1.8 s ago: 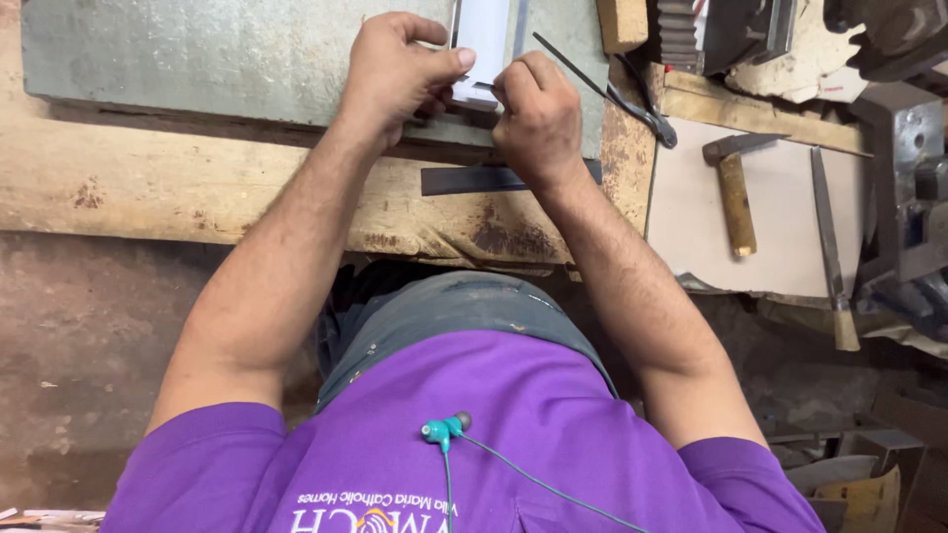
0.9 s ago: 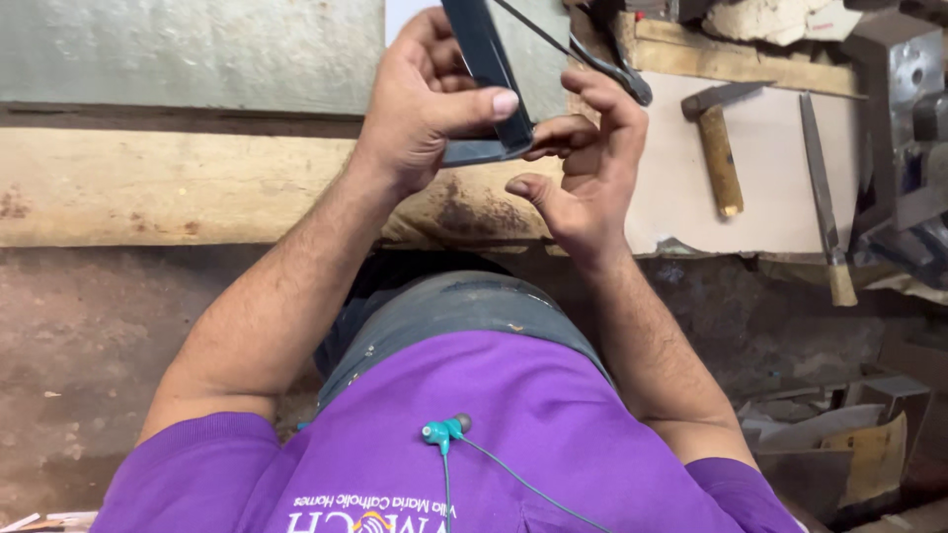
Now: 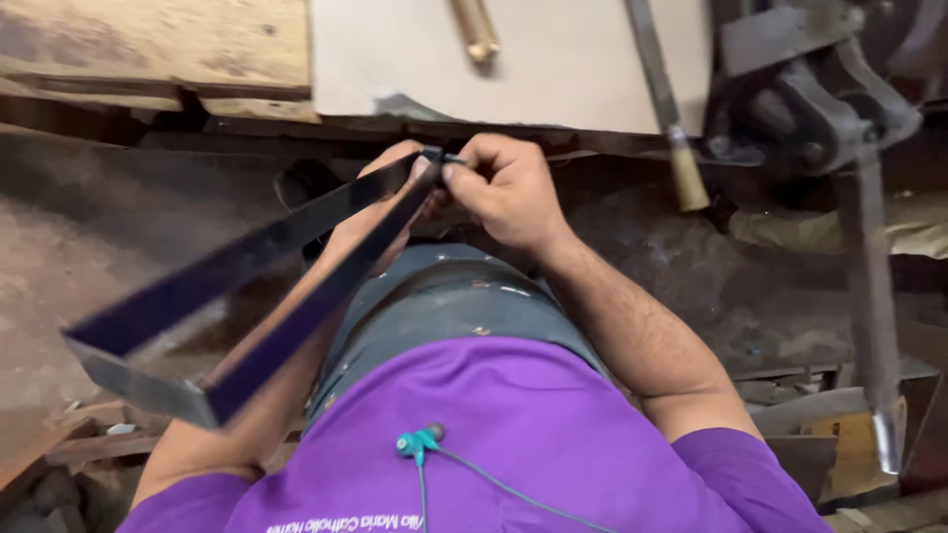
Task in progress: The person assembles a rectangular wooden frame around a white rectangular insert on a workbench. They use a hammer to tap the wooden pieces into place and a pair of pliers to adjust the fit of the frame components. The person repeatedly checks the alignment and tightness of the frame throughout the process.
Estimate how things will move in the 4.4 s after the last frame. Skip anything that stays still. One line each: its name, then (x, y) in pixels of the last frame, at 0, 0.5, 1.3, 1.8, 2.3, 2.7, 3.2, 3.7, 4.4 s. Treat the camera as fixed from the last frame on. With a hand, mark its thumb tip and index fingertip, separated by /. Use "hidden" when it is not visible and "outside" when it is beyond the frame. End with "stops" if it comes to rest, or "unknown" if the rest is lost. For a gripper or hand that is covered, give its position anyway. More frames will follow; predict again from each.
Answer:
bent steel strip: (252, 289) (247, 220) (237, 212) (258, 234) (264, 238) (280, 273) (267, 260) (273, 255) (283, 253)
metal file with wooden handle: (656, 81) (658, 82) (482, 163) (467, 179) (422, 134) (409, 132) (415, 134) (434, 152) (410, 125)
left hand: (431, 162)/(440, 175) (398, 159)/(402, 171) (387, 134)/(394, 141) (395, 138)/(399, 150) (387, 129)/(406, 137) (393, 141)/(405, 139) (387, 134)/(399, 135) (387, 132)/(404, 139) (395, 139)/(409, 139)
right hand: (449, 169)/(459, 186) (649, 136)/(689, 97) (512, 240)/(512, 182) (507, 241)/(491, 202) (435, 163)/(414, 117) (444, 187)/(422, 141) (465, 206)/(441, 155) (480, 227)/(460, 179) (456, 201)/(434, 152)

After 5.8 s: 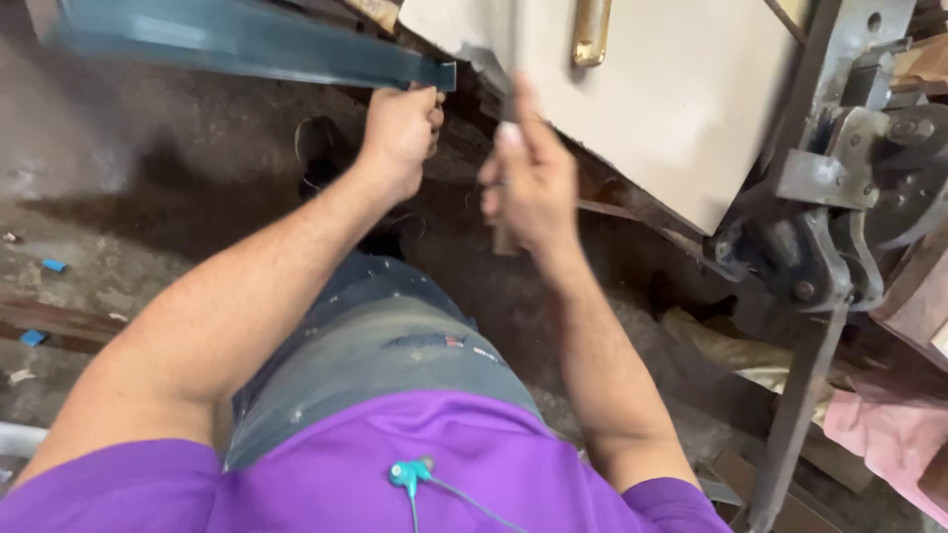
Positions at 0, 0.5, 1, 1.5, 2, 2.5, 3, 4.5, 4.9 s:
bent steel strip: (252, 44) outside outside outside outside outside outside outside outside
metal file with wooden handle: (507, 81) (719, 100) stops
left hand: (434, 92)/(440, 101) (367, 185)/(353, 190) outside outside outside outside outside outside outside
right hand: (502, 132)/(519, 73) (614, 140)/(647, 91) outside outside outside outside outside outside outside

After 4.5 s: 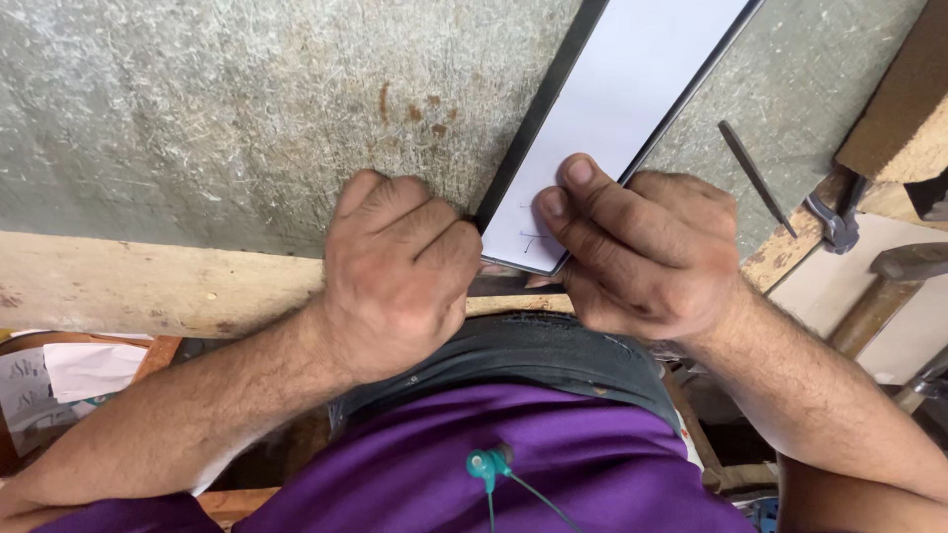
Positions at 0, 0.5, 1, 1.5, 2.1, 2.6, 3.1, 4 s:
bent steel strip: (548, 104) (556, 81) (574, 71) (579, 115) (533, 111) (529, 142) (479, 249) outside
white rectangular insert: (622, 96) (630, 81) (655, 52) (653, 90) (609, 93) (587, 163) (485, 209) (457, 235)
wooden frame board with rectangular cutout: hidden hidden hidden outside (2, 401) outside hidden hidden
left hand: (465, 245)/(456, 257) (491, 254)/(453, 264) outside outside outside outside (398, 118)/(372, 48) outside
right hand: (559, 219)/(549, 205) (548, 241)/(548, 203) (548, 261)/(562, 200) (567, 252)/(578, 211) (552, 243)/(564, 195) (449, 266)/(483, 222) (454, 266)/(456, 247) (466, 64)/(369, 33)

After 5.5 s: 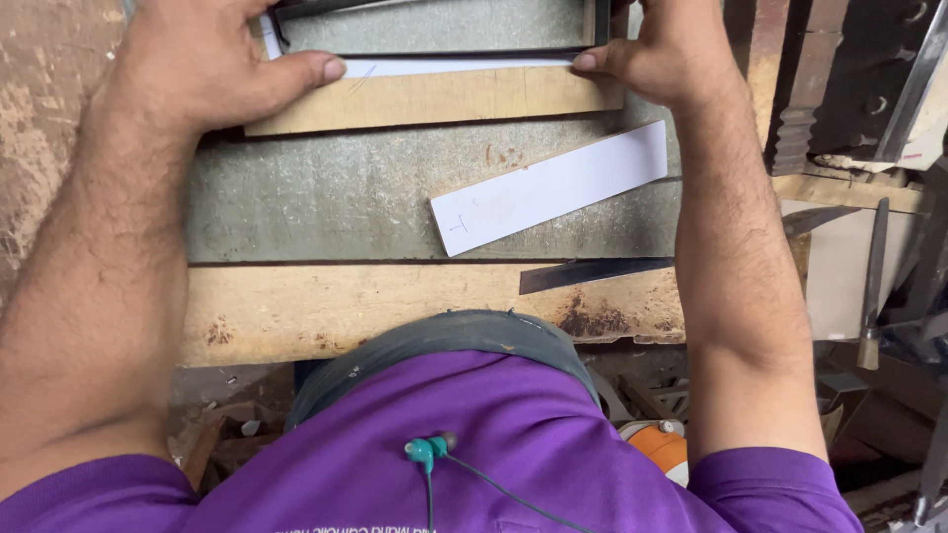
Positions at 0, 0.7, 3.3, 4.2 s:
left hand: (346, 72)/outside (354, 149)/(323, 38) unknown
right hand: (581, 60)/(604, 1) (581, 57)/outside (634, 39)/(654, 13) (600, 8)/(599, 17)

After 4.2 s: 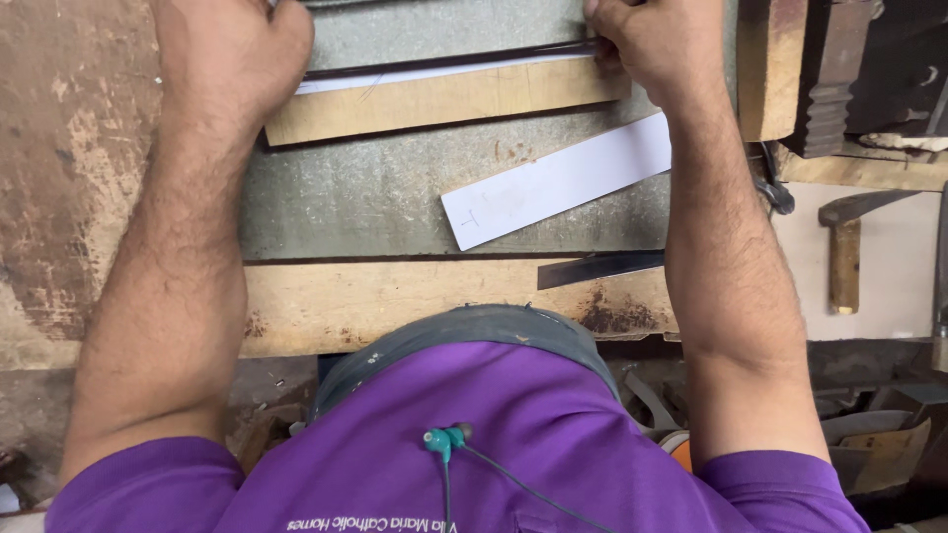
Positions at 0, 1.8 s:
bent steel strip: (444, 37) (337, 9)
long wooden block: (772, 67) (768, 105)
left hand: (285, 10)/(278, 1) (520, 52)/(499, 35)
right hand: outside/(600, 9) (748, 39)/(764, 36)

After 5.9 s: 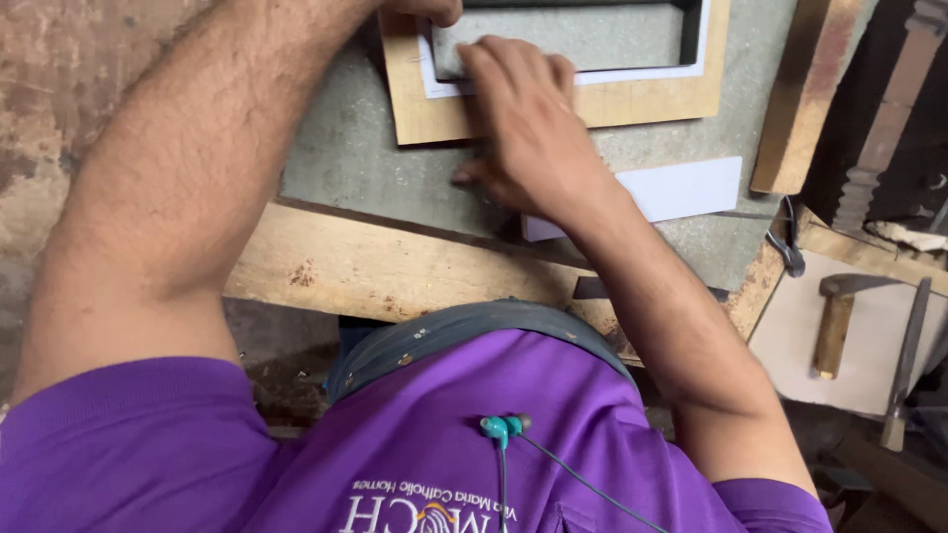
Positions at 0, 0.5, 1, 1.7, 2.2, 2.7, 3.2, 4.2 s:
white rectangular insert: (640, 195) (626, 198) (620, 24) (598, 27) (566, 40) stops
long wooden block: (803, 92) (803, 92) (803, 92) (803, 92) (803, 92) (803, 92) (820, 165) (740, 166)
right hand: (473, 171)/(480, 65) (609, 231)/(621, 167) (616, 64)/outside (607, 64)/(605, 16) (569, 82)/(578, 25) unknown

